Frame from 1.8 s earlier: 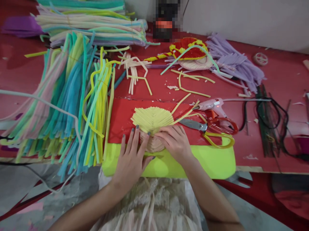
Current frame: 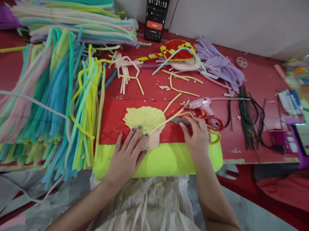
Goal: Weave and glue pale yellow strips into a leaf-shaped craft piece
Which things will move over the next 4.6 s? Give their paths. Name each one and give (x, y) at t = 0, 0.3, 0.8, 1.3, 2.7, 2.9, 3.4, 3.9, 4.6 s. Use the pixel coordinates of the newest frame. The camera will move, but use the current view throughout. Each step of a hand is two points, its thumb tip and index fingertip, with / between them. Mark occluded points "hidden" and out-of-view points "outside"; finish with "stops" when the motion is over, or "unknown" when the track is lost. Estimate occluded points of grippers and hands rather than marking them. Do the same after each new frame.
scissors with red and yellow handles: (191, 124) (193, 128) (197, 130) (197, 130) (197, 130) (197, 130) (197, 130) (198, 136) (201, 135)
pink hot glue gun: (203, 105) (203, 105) (204, 105) (203, 105) (202, 94) stops
long pale yellow pipe cleaner: (170, 119) (170, 119) (170, 119) (170, 119) (175, 121) stops
right hand: (181, 125)/(184, 118) (186, 124)/(186, 123) (209, 113)/(213, 110) (203, 108)/(207, 109) (174, 130)/(168, 124) (164, 138)/(157, 129) (173, 133)/(172, 125) (183, 136)/(182, 131) (170, 125)/(159, 127)

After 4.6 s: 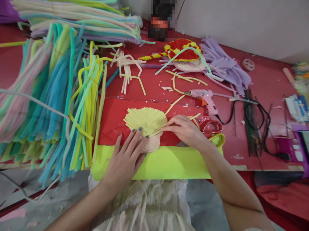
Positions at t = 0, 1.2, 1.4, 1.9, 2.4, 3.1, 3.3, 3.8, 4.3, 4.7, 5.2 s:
pink hot glue gun: (205, 97) (205, 97) (205, 97) (205, 97) (209, 96) (215, 94) (217, 93) (214, 95) (220, 90) (210, 95) (217, 95)
right hand: (171, 128)/(160, 130) (166, 144)/(161, 131) (164, 145)/(160, 130) (165, 142)/(161, 131) unknown

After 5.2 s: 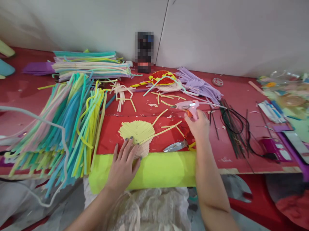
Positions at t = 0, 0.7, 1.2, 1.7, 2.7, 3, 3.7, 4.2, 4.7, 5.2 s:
pink hot glue gun: (190, 107) (188, 106) (190, 103) (187, 104) (188, 104) (185, 105) (170, 129) (162, 132) (160, 132) (163, 132)
short pale yellow pipe cleaner: (169, 105) (164, 111) stops
left hand: (137, 157)/(138, 145) (150, 110)/(152, 109) (137, 148)/(138, 143) (137, 155)/(138, 148) (178, 147)/(178, 144) (184, 155)/(182, 147) (135, 154)/(138, 144) stops
right hand: (186, 115)/(191, 112) (183, 113)/(189, 110) (182, 112)/(189, 110) (180, 112)/(186, 111) (181, 112)/(188, 111) (178, 114)/(185, 111) (167, 138)/(175, 128) (164, 141)/(168, 131) (163, 141)/(166, 134) (166, 141)/(170, 133)

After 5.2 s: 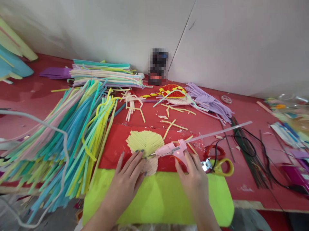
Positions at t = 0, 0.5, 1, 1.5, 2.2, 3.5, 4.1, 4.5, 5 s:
pink hot glue gun: (176, 149) (182, 147) (185, 147) (189, 146) (202, 134) stops
left hand: (143, 171)/(147, 162) (143, 171)/(147, 162) (143, 171)/(147, 161) (142, 171)/(147, 161) (142, 172)/(147, 161) (150, 175)/(151, 159) stops
right hand: (177, 160)/(182, 151) (184, 159)/(190, 150) (187, 158)/(192, 150) (189, 158)/(196, 148) (199, 139)/(208, 135) (166, 148)/(166, 146) (157, 170)/(157, 153) (155, 172)/(154, 154) (154, 173)/(153, 153)

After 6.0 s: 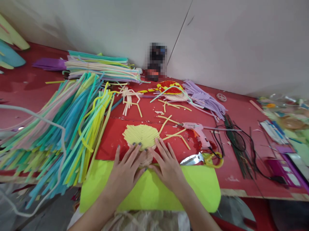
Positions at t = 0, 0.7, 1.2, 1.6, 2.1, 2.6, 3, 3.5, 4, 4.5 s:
scissors with red and yellow handles: (200, 157) (200, 157) (200, 157) (200, 157) (200, 157) (200, 157) (200, 157) (201, 158) (200, 157) (216, 158)
left hand: (143, 165)/(147, 151) (141, 150)/(143, 149) stops
right hand: (150, 164)/(149, 147) (150, 164)/(148, 148) (150, 164)/(148, 147) (150, 164)/(148, 148) (152, 163)/(149, 147) (156, 162)/(155, 148) (196, 159)/(195, 149) (206, 162)/(203, 154) (216, 162)/(207, 156) (220, 165)/(214, 161)

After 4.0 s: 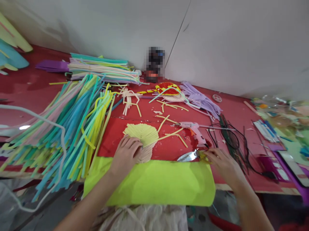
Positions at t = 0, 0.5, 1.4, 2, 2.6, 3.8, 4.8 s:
scissors with red and yellow handles: (196, 154) (210, 154) (150, 105) stops
left hand: (140, 148)/(142, 147) (140, 147)/(142, 147) (139, 148)/(142, 146) (143, 149)/(146, 143) (158, 155)/(156, 140) (131, 153)/(134, 137) (136, 160)/(139, 147)
right hand: (211, 158)/(203, 153) (214, 161)/(209, 158) (158, 106)/(154, 106) (165, 142)/(160, 139) (165, 147)/(159, 137) (162, 151)/(156, 138) (147, 159)/(144, 145)

